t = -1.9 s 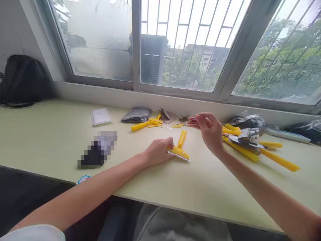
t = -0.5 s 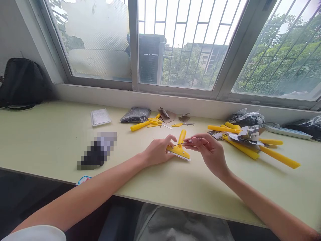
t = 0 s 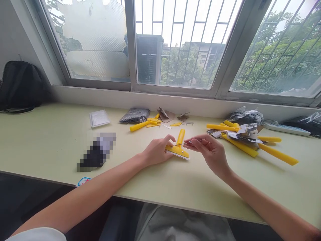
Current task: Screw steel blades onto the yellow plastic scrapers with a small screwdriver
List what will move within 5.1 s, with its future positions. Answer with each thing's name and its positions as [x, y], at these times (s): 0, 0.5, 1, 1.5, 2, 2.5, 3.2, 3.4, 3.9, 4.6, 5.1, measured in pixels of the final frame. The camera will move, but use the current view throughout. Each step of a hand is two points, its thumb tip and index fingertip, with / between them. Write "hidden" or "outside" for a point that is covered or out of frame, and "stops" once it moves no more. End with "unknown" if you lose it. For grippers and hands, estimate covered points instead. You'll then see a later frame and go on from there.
yellow plastic scraper with blade: [179, 145] [179, 144] [180, 144] [180, 144] [180, 144] [179, 144] [177, 144] [178, 147] [175, 146] [174, 144] [174, 138]
small screwdriver: [186, 143] [187, 144] [189, 141] [188, 143] [188, 143] [189, 142] [184, 122] [170, 122] [168, 123] [167, 122] [190, 128]
left hand: [173, 155]/[174, 143] [173, 154]/[172, 148] [172, 154]/[172, 148] [173, 154]/[172, 148] [173, 155]/[171, 150] [173, 154]/[171, 151] [170, 155]/[169, 155] [172, 154]/[170, 156] [173, 155]/[169, 156] [173, 155]/[169, 156] [174, 149]/[169, 150]
right hand: [194, 141]/[192, 141] [195, 144]/[193, 142] [200, 138]/[199, 138] [197, 140]/[195, 140] [196, 141]/[195, 141] [198, 139]/[197, 138] [191, 120]/[190, 121] [171, 118]/[171, 120] [169, 117]/[169, 120] [168, 117]/[169, 120] [200, 123]/[200, 123]

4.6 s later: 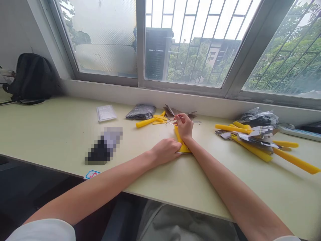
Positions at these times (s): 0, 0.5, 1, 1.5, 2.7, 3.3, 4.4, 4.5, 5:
yellow plastic scraper with blade: [181, 143] [181, 137] [186, 138] [188, 142] stops
small screwdriver: [175, 119] [200, 126] [197, 132] [196, 136] [193, 139] [194, 139] [198, 137] [198, 137] [197, 141]
left hand: [179, 154]/[175, 154] [181, 147]/[175, 148] [176, 135]/[175, 139] [175, 140]/[177, 141] [177, 140]/[178, 141] [183, 142]/[178, 141] stops
right hand: [176, 115]/[176, 118] [212, 122]/[211, 122] [208, 130]/[206, 129] [205, 134]/[203, 133] [201, 136]/[199, 134] [201, 136]/[199, 135] [207, 134]/[205, 134] [207, 134]/[205, 133] [199, 145]/[195, 142]

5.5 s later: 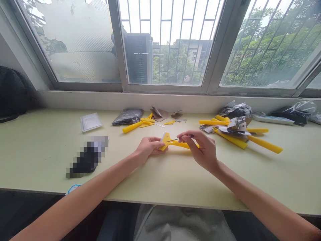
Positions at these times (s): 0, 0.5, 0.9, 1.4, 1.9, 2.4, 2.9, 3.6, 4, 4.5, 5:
yellow plastic scraper with blade: [177, 143] [175, 145] [175, 145] [172, 144] [177, 148] [181, 151] [181, 158] [181, 161] stops
small screwdriver: [179, 139] [176, 142] [176, 143] [166, 135] [167, 139] [169, 140] [169, 141] [170, 146] [167, 147] [167, 146] [165, 149]
left hand: [166, 144]/[163, 141] [166, 144]/[163, 142] [167, 144]/[164, 141] [165, 145]/[163, 142] [165, 145]/[163, 143] [166, 144]/[162, 143] [167, 149]/[162, 146] [164, 159]/[163, 152] [166, 159]/[165, 154] [167, 160]/[166, 155] [165, 160]/[165, 157]
right hand: [185, 139]/[183, 136] [181, 142]/[179, 140] [180, 143]/[177, 141] [168, 131]/[161, 123] [168, 135]/[168, 136] [168, 136]/[171, 136] [173, 135]/[168, 132] [167, 144]/[171, 140] [170, 145]/[160, 135] [170, 142]/[165, 137] [168, 144]/[165, 143]

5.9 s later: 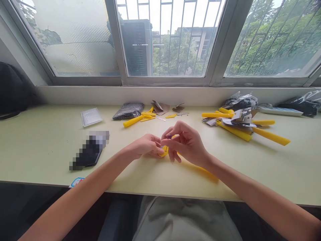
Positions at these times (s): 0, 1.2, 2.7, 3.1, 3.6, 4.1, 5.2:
yellow plastic scraper with blade: [184, 159] [183, 159] [169, 150] [169, 150] [172, 148] [170, 141] [169, 128]
small screwdriver: [167, 143] [166, 145] [169, 141] [171, 140] [173, 141] [174, 134] hidden
left hand: [168, 153]/[167, 151] [167, 153]/[166, 153] [167, 151]/[168, 148] [166, 152]/[167, 151] [168, 152]/[169, 149] [169, 146]/[166, 142] [161, 131]/[159, 130]
right hand: [166, 144]/[173, 140] [167, 145]/[163, 145] [163, 137]/[176, 142] [167, 134]/[181, 143] [168, 134]/[184, 144] [171, 134]/[168, 133] [163, 105]/[168, 105]

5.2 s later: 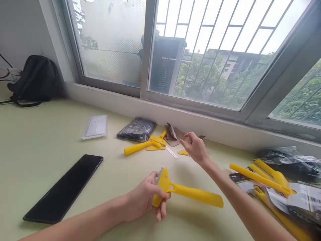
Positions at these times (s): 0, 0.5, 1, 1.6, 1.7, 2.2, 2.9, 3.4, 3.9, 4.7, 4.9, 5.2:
yellow plastic scraper with blade: [183, 191] [179, 180] [176, 170] [204, 179] [203, 178] [216, 182] [222, 187] [249, 212] [236, 194] [274, 213] stops
small screwdriver: hidden hidden [221, 190] [232, 194] [233, 195] [236, 201] [242, 213] [235, 213] [228, 213] [217, 212] stops
folded printed cardboard sleeve: [171, 132] [173, 132] [202, 176] [217, 177] [219, 175] [191, 173] [196, 183] [213, 187] [197, 178] [238, 185] stops
right hand: [180, 139]/[186, 139] [178, 133]/[177, 138] [215, 183]/[207, 169] [232, 193]/[220, 172] [233, 191]/[224, 170] [195, 200]/[189, 175] [212, 192]/[216, 178] [205, 196]/[202, 192] [203, 197]/[205, 173] [196, 195]/[192, 193] [197, 193]/[196, 198] [197, 195]/[196, 201]

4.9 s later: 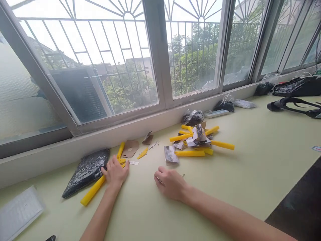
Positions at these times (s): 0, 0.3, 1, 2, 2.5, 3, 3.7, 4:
small screwdriver: [170, 178] [170, 179] [165, 178] [178, 168] [185, 163] stops
yellow plastic scraper body: [100, 183] [99, 184] [114, 170] [178, 176] [170, 180] [171, 182] [173, 173] [172, 174]
steel blade: [134, 163] [134, 163] [134, 163] [134, 165] [142, 169] [145, 172] [154, 173] [155, 175]
left hand: [126, 160]/[115, 156] [125, 159]/[111, 152] [119, 158]/[118, 156] [129, 167]/[134, 172] [141, 171]/[140, 170] [146, 175]/[142, 178] [155, 168]/[156, 170] [156, 170]/[157, 170]
right hand: [159, 178]/[161, 182] [160, 179]/[161, 184] [155, 178]/[157, 180] [163, 167]/[168, 173] [159, 190]/[160, 172] [158, 188]/[168, 182] [165, 176]/[167, 174] [164, 178]/[168, 177]

